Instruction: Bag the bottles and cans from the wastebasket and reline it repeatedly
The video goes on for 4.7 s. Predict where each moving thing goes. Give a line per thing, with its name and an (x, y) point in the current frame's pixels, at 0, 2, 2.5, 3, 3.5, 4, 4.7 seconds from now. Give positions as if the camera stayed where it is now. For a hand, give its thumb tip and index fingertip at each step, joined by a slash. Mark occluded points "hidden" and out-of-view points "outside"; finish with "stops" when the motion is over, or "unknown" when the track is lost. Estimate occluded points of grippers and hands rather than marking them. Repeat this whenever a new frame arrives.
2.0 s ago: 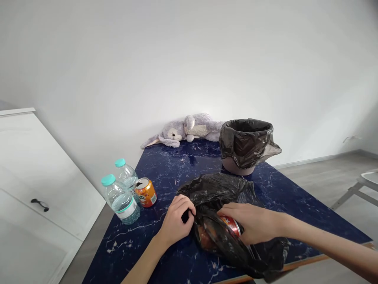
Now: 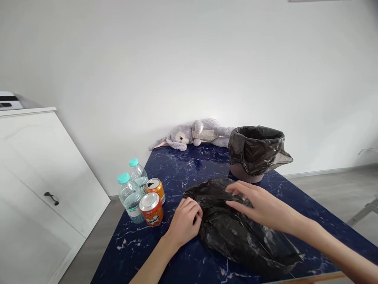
loose black plastic bag: (239, 227) (274, 238) (273, 240) (245, 234) (242, 233) (266, 237) (272, 235)
left hand: (196, 213)/(201, 219) (201, 222)/(198, 211) (219, 212)/(205, 197) (194, 207)/(195, 201) (223, 276)/(235, 259) (225, 256)/(231, 242) (224, 212)/(215, 202)

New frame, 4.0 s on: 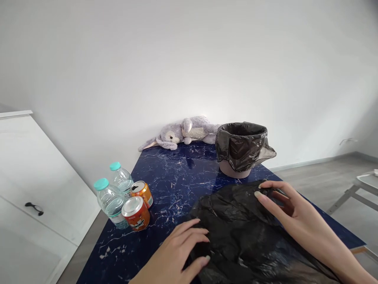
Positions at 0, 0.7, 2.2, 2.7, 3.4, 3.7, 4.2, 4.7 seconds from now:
loose black plastic bag: (245, 237) (254, 233) (235, 236) (231, 236) (222, 233) (214, 225) (217, 224) (223, 227)
left hand: (206, 259)/(213, 244) (209, 213)/(202, 202) (201, 220)/(195, 210) (194, 208)/(192, 211) (191, 204)/(198, 193) (197, 230)/(197, 203) (193, 228)/(194, 203) outside/(192, 236)
right hand: (259, 195)/(260, 188) (278, 219)/(273, 211) (258, 207)/(254, 197) (261, 217)/(256, 202) (251, 221)/(243, 202) (224, 229)/(223, 205) outside/(219, 256) (266, 247)/(273, 264)

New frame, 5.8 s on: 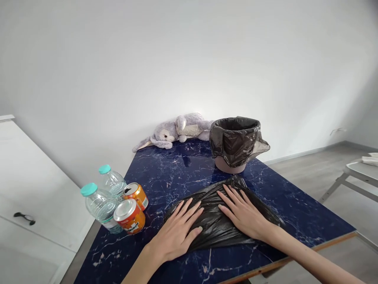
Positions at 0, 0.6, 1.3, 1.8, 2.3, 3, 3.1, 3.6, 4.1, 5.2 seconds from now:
loose black plastic bag: (219, 217) (215, 215) (225, 219) (231, 213) (233, 210) (238, 206) (244, 204) (273, 192) (276, 197) (279, 198)
left hand: (200, 232)/(207, 209) (172, 231)/(167, 212) (193, 222)/(180, 200) (227, 232)/(231, 207) (202, 221)/(208, 222) (189, 221)/(193, 222) (188, 222)/(192, 224) (188, 226)/(194, 227) (189, 227)/(194, 228) (185, 239)/(194, 236)
right hand: (221, 209)/(217, 193) (225, 202)/(220, 187) (195, 268)/(198, 201) (244, 199)/(255, 173) (217, 224)/(214, 200) (224, 217)/(217, 200) (232, 214)/(224, 197) (268, 203)/(260, 189) (244, 204)/(237, 187) (235, 145)/(240, 131)

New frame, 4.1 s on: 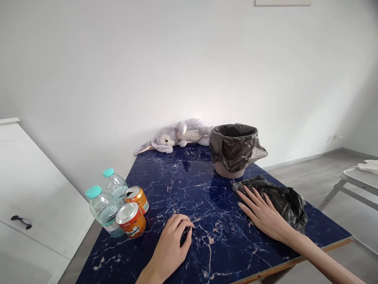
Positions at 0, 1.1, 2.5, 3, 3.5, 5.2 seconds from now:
gray-brown wastebasket: (233, 151) (230, 153) (193, 181) stops
black bin liner: (234, 146) (231, 148) (194, 178) stops
left hand: (190, 229)/(195, 231) (185, 241)/(194, 239) unknown
right hand: (244, 208)/(237, 191) (234, 149)/(240, 136) (219, 177)/(220, 147) (226, 208)/(224, 186) (227, 221)/(222, 203) (228, 224)/(222, 207)

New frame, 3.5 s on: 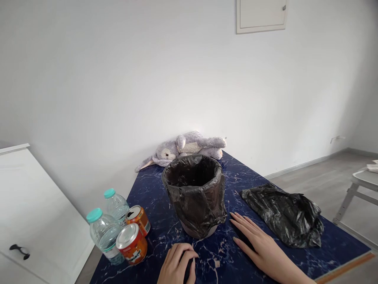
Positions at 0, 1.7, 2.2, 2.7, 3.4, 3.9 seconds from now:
clear bottle with teal cap: (106, 237) (106, 237) hidden hidden (182, 193) (176, 187)

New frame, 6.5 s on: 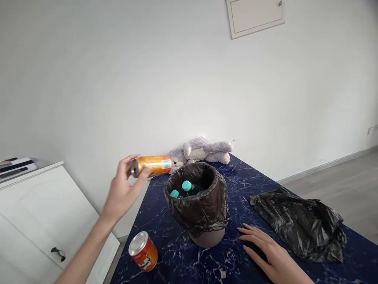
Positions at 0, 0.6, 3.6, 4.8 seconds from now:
open orange soda can: (152, 166) (197, 194) hidden hidden
black bin liner: (197, 199) (197, 199) (190, 172) (189, 170)
left hand: (148, 168)/(137, 156) (166, 171)/(163, 167) (169, 187)/(185, 182) (156, 155)/(151, 161)
right hand: (243, 248)/(236, 239) (243, 248)/(236, 239) (201, 126)/(196, 126) (217, 115)/(209, 112)

